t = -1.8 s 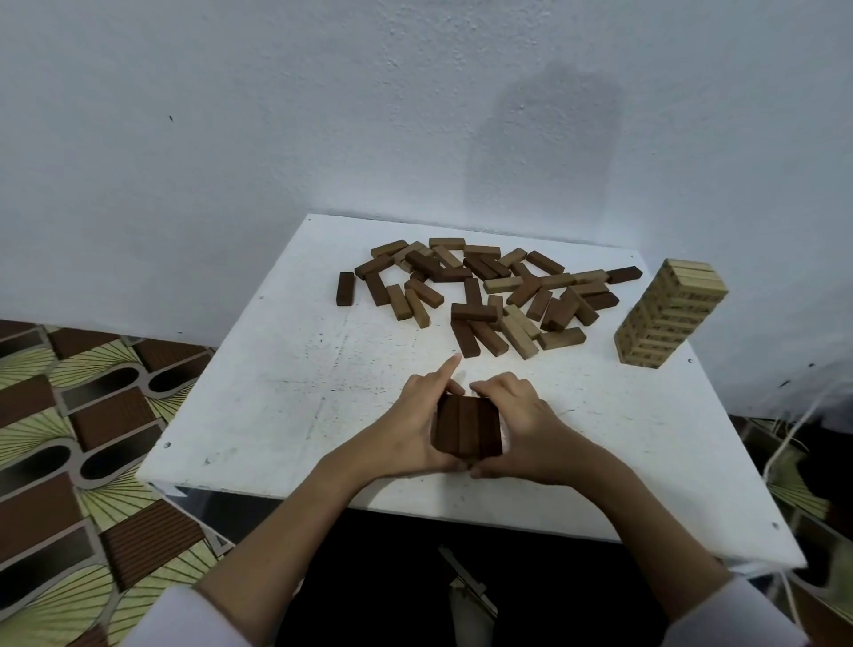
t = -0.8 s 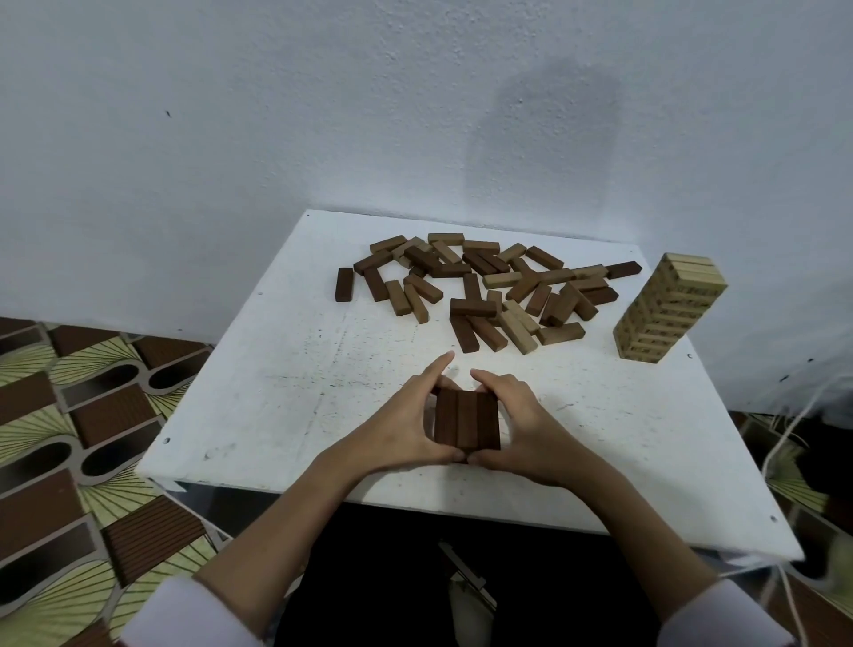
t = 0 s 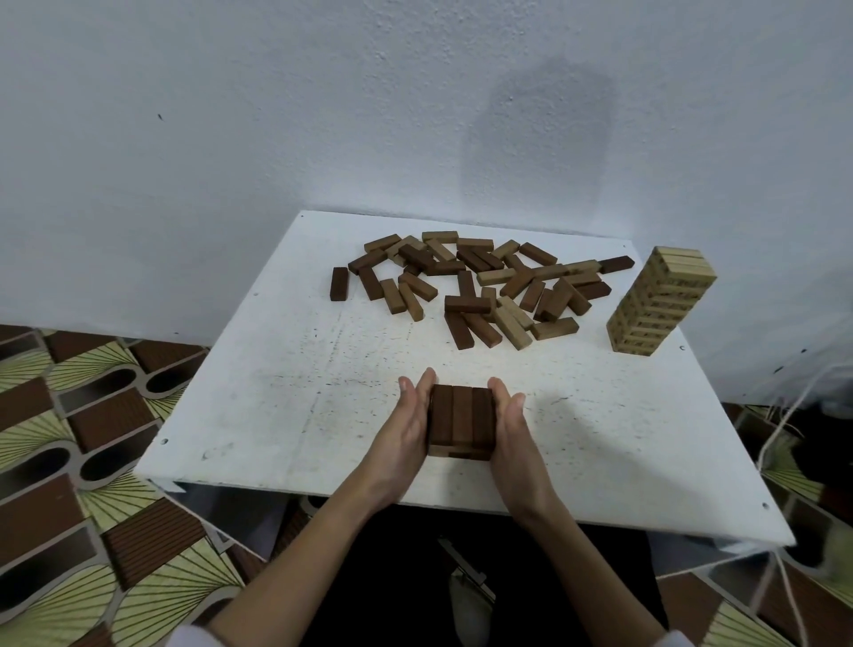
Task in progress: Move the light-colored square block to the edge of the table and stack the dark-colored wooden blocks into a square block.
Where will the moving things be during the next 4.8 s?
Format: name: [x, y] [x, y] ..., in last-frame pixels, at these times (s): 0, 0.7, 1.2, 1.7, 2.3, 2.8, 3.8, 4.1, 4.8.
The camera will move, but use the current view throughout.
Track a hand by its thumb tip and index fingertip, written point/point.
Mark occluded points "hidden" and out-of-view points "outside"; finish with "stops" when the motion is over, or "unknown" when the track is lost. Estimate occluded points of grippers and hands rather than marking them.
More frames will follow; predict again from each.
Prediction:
brown wooden block: [393, 296] [393, 296] [393, 296] [393, 296] [393, 296] [393, 296] [389, 287] [373, 305] [355, 338]
brown wooden block: [411, 302] [411, 302] [411, 302] [411, 302] [411, 302] [411, 302] [414, 305] [400, 323] [367, 359]
dark brown wooden block: [458, 331] [458, 331] [458, 331] [458, 331] [458, 331] [458, 331] [453, 330] [426, 342] [384, 357]
left hand: [410, 430]/[430, 384] [460, 455]/[439, 352] [463, 452]/[446, 353] [456, 463]/[434, 357] [457, 452]/[435, 350] [457, 461]/[434, 354] [417, 330]/[415, 292] [397, 343]/[398, 324] [403, 393]/[376, 342]
right hand: [499, 400]/[485, 387] [462, 453]/[476, 366] [459, 448]/[471, 365] [468, 467]/[488, 366] [463, 454]/[481, 361] [462, 457]/[480, 360] [457, 339]/[438, 329] [431, 345]/[420, 348] [404, 352]/[390, 323]

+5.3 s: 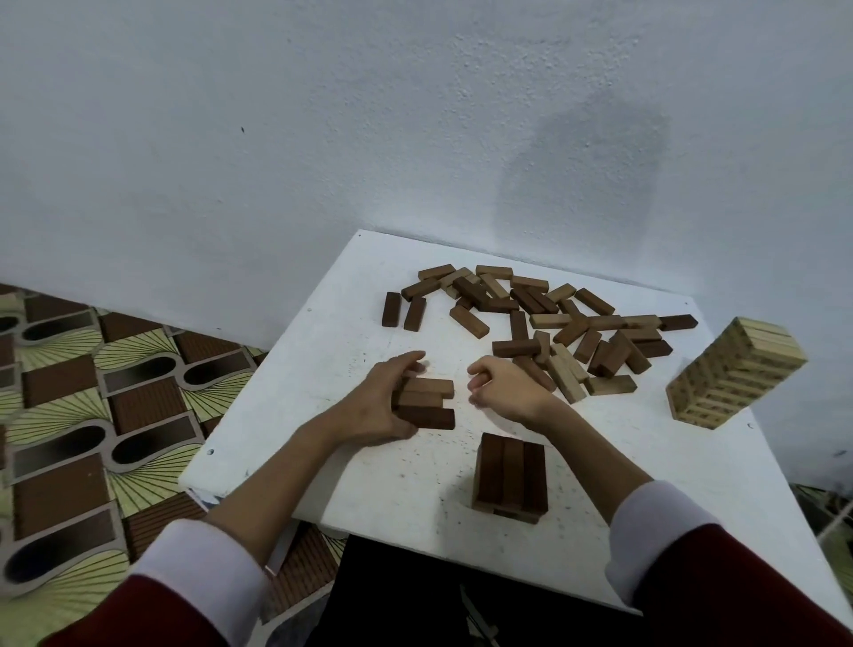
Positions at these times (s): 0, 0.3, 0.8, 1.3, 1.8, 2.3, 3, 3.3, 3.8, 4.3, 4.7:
brown wooden block: [428, 387] [421, 386] [417, 384] [416, 385] [416, 384] [417, 376] [523, 440] stops
brown wooden block: [420, 399] [417, 399] [415, 399] [415, 398] [416, 398] [417, 390] [522, 459] stops
dark brown wooden block: [426, 418] [427, 418] [427, 416] [419, 416] [417, 415] [421, 406] [521, 481] stops
left hand: [417, 431]/[423, 357] [420, 432]/[418, 357] [421, 429]/[416, 356] [419, 432]/[414, 358] [417, 434]/[414, 359] [423, 420]/[412, 346] [525, 496]/[523, 385] [526, 505]/[520, 393] [522, 512]/[514, 394] [516, 508]/[509, 391] [482, 433]/[488, 414]
right hand: [478, 391]/[466, 374] [472, 398]/[454, 377] [467, 395]/[453, 380] [459, 401]/[445, 386] [459, 403]/[443, 389] [450, 407]/[444, 366] [523, 494]/[532, 411] [522, 500]/[530, 413] [516, 511]/[524, 414] [513, 506]/[524, 409] [591, 451]/[549, 416]

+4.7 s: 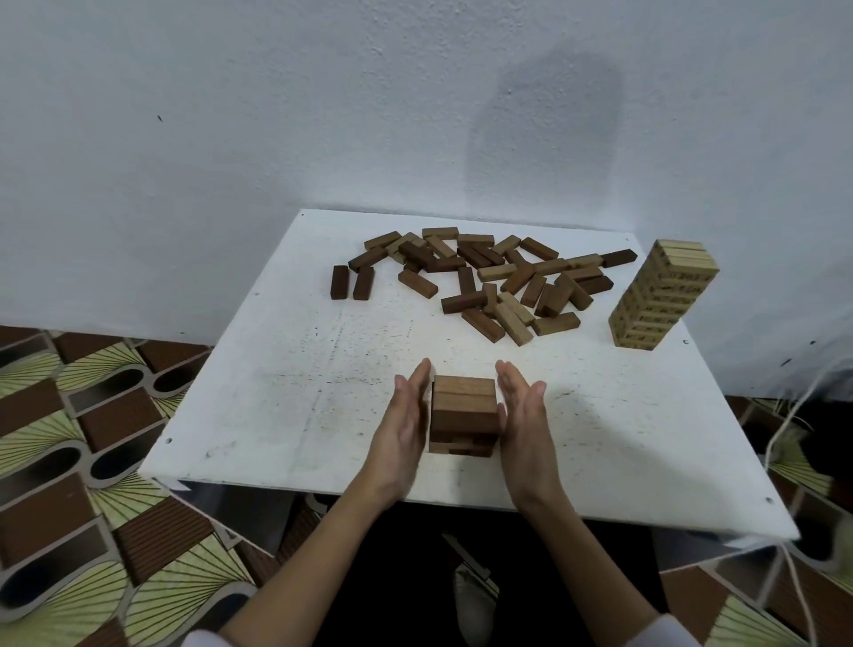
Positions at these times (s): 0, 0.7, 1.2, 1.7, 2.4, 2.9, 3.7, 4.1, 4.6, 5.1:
dark brown wooden block: [339, 282] [339, 282] [339, 282] [339, 282] [339, 282] [339, 282] [323, 334] [337, 371] [334, 373] [338, 359]
dark brown wooden block: [363, 283] [363, 283] [363, 283] [363, 283] [363, 283] [363, 283] [337, 328] [353, 362] [352, 370] [356, 358]
dark brown wooden block: [464, 303] [464, 303] [464, 303] [464, 303] [464, 303] [462, 303] [420, 315] [378, 363] [373, 367] [377, 354]
left hand: [425, 379]/[435, 364] [426, 389]/[439, 364] [448, 447]/[431, 369] [439, 443]/[434, 366] [426, 452]/[421, 367] [353, 329]/[360, 298] [341, 342]/[338, 337] [355, 390]/[348, 353] [359, 400]/[339, 329] [364, 387]/[343, 313]
right hand: [526, 380]/[493, 357] [510, 386]/[493, 362] [473, 444]/[491, 365] [481, 440]/[494, 368] [497, 427]/[506, 372] [485, 308]/[468, 307] [415, 317]/[399, 315] [373, 362]/[359, 336] [366, 400]/[343, 345] [364, 385]/[343, 317]

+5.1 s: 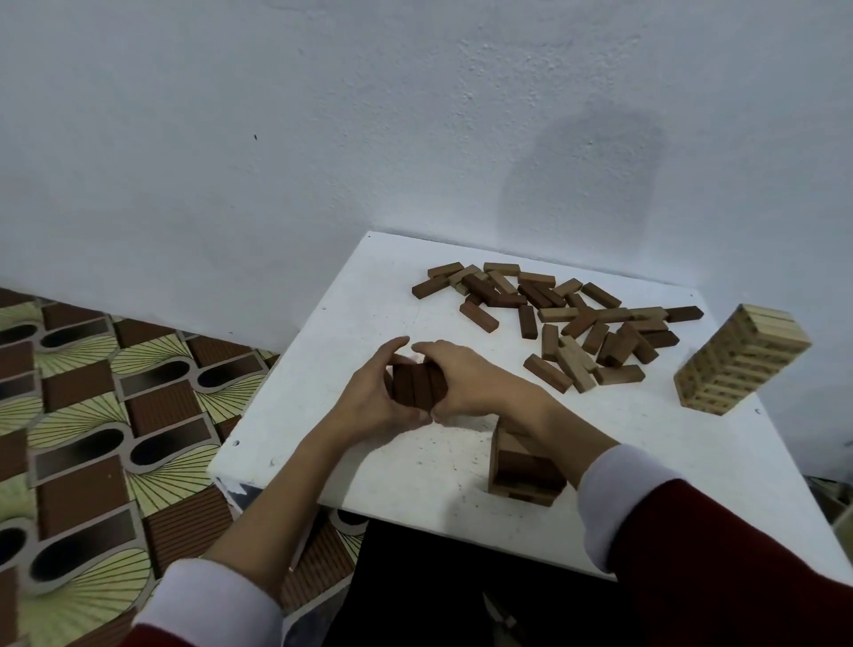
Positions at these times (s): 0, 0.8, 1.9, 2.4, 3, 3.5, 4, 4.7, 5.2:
dark brown wooden block: [403, 384] [517, 444] [514, 437] stops
dark brown wooden block: [421, 386] [538, 449] [534, 443] stops
dark brown wooden block: [437, 383] [562, 452] stops
left hand: [428, 416]/[414, 340] [539, 484]/[533, 377] [531, 479]/[517, 372] [537, 483]/[521, 373] [485, 421]/[503, 393] [523, 428]/[504, 385] [513, 486]/[507, 399] [520, 479]/[504, 398] [513, 484]/[504, 401]
right hand: [428, 413]/[412, 343] [532, 485]/[530, 393] [529, 484]/[546, 385] [527, 486]/[544, 385] [589, 442]/[555, 412] [585, 435]/[558, 403] [542, 484]/[560, 403] [536, 482]/[560, 407] [548, 488]/[561, 409]

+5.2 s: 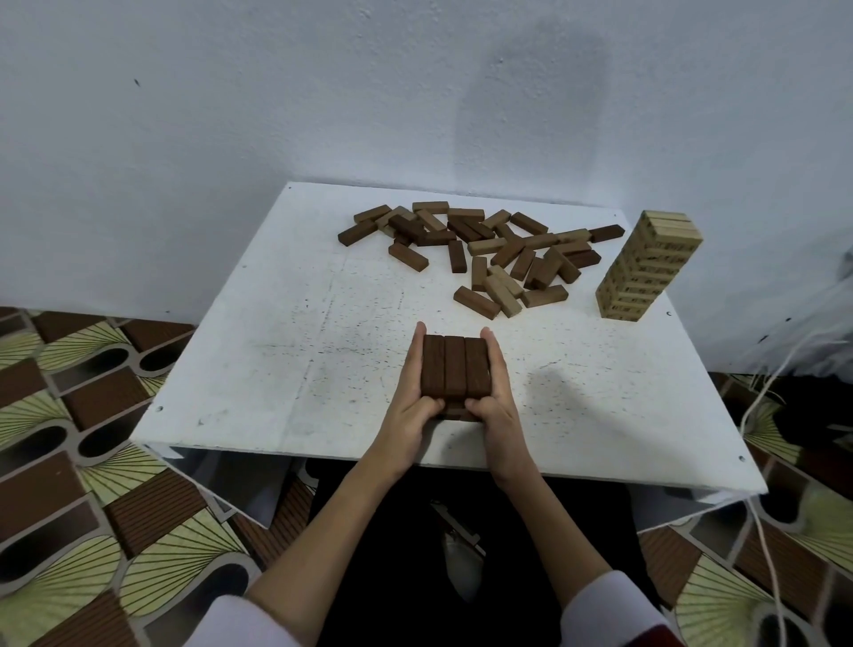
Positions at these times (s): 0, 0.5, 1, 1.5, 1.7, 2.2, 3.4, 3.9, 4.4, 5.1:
brown wooden block: [408, 256] [408, 256] [408, 256] [408, 256] [408, 256] [409, 256] [421, 298] stops
brown wooden block: [476, 303] [476, 303] [476, 303] [476, 303] [476, 303] [467, 302] [419, 311] stops
tan wooden block: [508, 282] [508, 282] [508, 282] [508, 282] [508, 282] [485, 297] [438, 291] [421, 288] stops
left hand: [438, 405]/[427, 330] [437, 404]/[427, 330] [432, 403]/[425, 331] [368, 376]/[372, 309] [371, 309]/[382, 266] [406, 283]/[414, 250] [431, 320]/[422, 277] [429, 321]/[419, 276] stops
right hand: [469, 403]/[481, 330] [465, 400]/[481, 330] [464, 399]/[480, 330] [536, 358]/[524, 321] [505, 316]/[494, 294] [467, 321]/[482, 283] [471, 296]/[456, 269] [459, 299]/[445, 280] [456, 313]/[447, 284] [452, 316]/[442, 285]

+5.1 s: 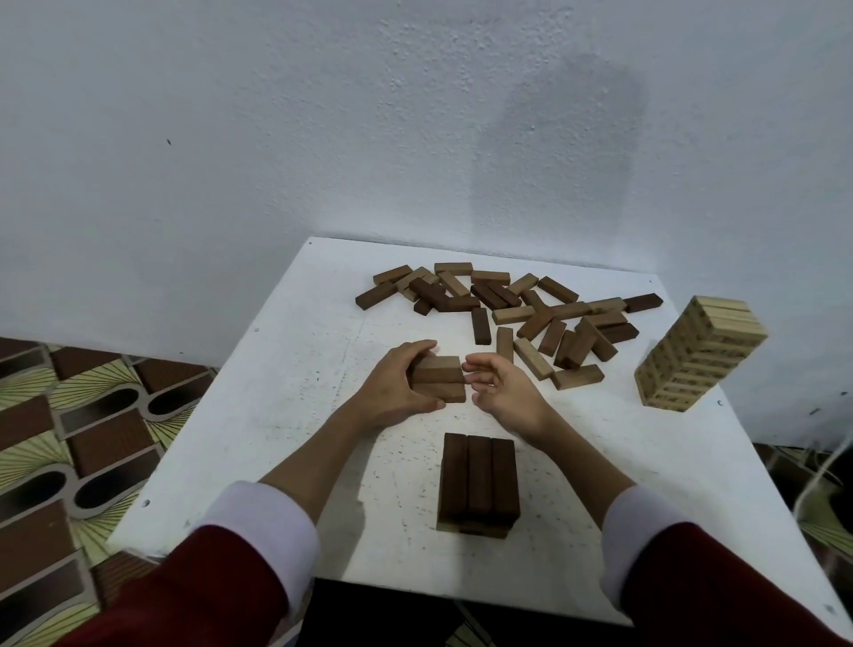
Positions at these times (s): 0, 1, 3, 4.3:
brown wooden block: [437, 376] [484, 462] stops
brown wooden block: [440, 392] [483, 483] stops
tan wooden block: [437, 363] [484, 438] stops
left hand: [446, 406]/[437, 345] [493, 504]/[483, 387] [479, 486]/[446, 415] [453, 510]/[446, 418]
right hand: [475, 398]/[465, 361] [492, 498]/[496, 405] [500, 502]/[519, 423] [503, 514]/[518, 421]

